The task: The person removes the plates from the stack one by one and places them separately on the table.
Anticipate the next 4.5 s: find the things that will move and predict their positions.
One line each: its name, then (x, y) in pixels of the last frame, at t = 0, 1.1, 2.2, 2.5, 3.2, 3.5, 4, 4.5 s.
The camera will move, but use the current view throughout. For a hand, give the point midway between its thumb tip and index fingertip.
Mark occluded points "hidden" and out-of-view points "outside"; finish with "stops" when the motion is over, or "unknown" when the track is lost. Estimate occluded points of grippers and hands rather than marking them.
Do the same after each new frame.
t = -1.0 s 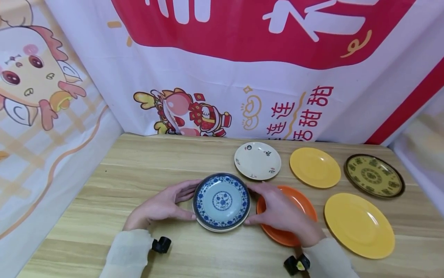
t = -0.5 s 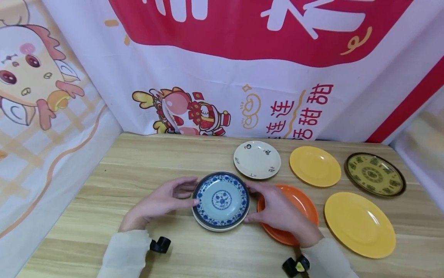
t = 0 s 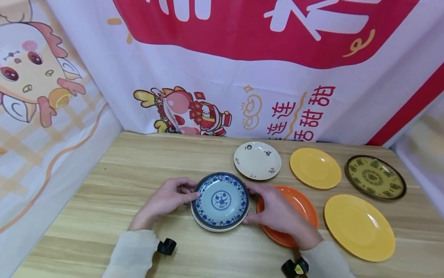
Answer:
blue floral patterned plate: (221, 200) (218, 200) (216, 196) (215, 196) (214, 187) (208, 177) (202, 163) (198, 159)
left hand: (196, 190) (193, 189) (193, 178) (193, 177) (187, 174) (182, 170) (178, 163) (176, 160)

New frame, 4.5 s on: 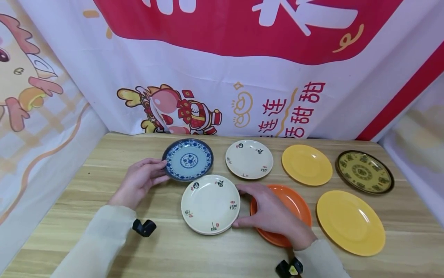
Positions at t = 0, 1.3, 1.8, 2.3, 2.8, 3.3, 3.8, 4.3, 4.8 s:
left hand: (165, 161) (168, 157) (169, 156) (168, 158) (159, 155) (170, 173) (180, 189) (185, 195) (183, 195)

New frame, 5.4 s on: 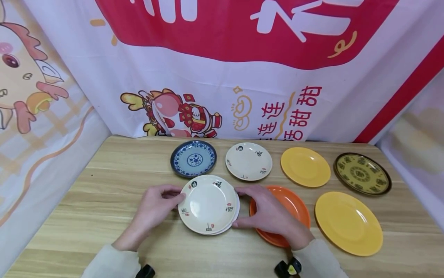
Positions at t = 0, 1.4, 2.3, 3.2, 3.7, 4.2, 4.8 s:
cream plate with small printed motifs: (207, 204) (174, 201) (138, 214) (142, 209) stops
left hand: (182, 193) (148, 192) (109, 209) (120, 203) (120, 203) (115, 199) (131, 188)

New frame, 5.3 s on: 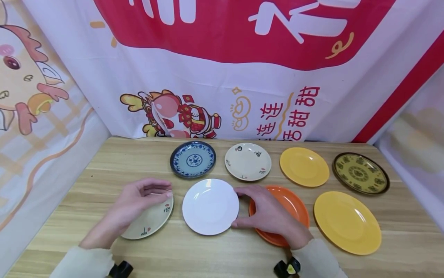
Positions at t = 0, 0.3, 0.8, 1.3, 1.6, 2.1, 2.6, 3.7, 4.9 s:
plain white plate: (211, 206) (211, 206) (211, 206) (211, 206) (211, 206) (208, 206) (208, 207) (208, 207) (204, 199)
left hand: (169, 188) (184, 191) (189, 192) (189, 192) (188, 190) (184, 186) (185, 186) (186, 187) (179, 184)

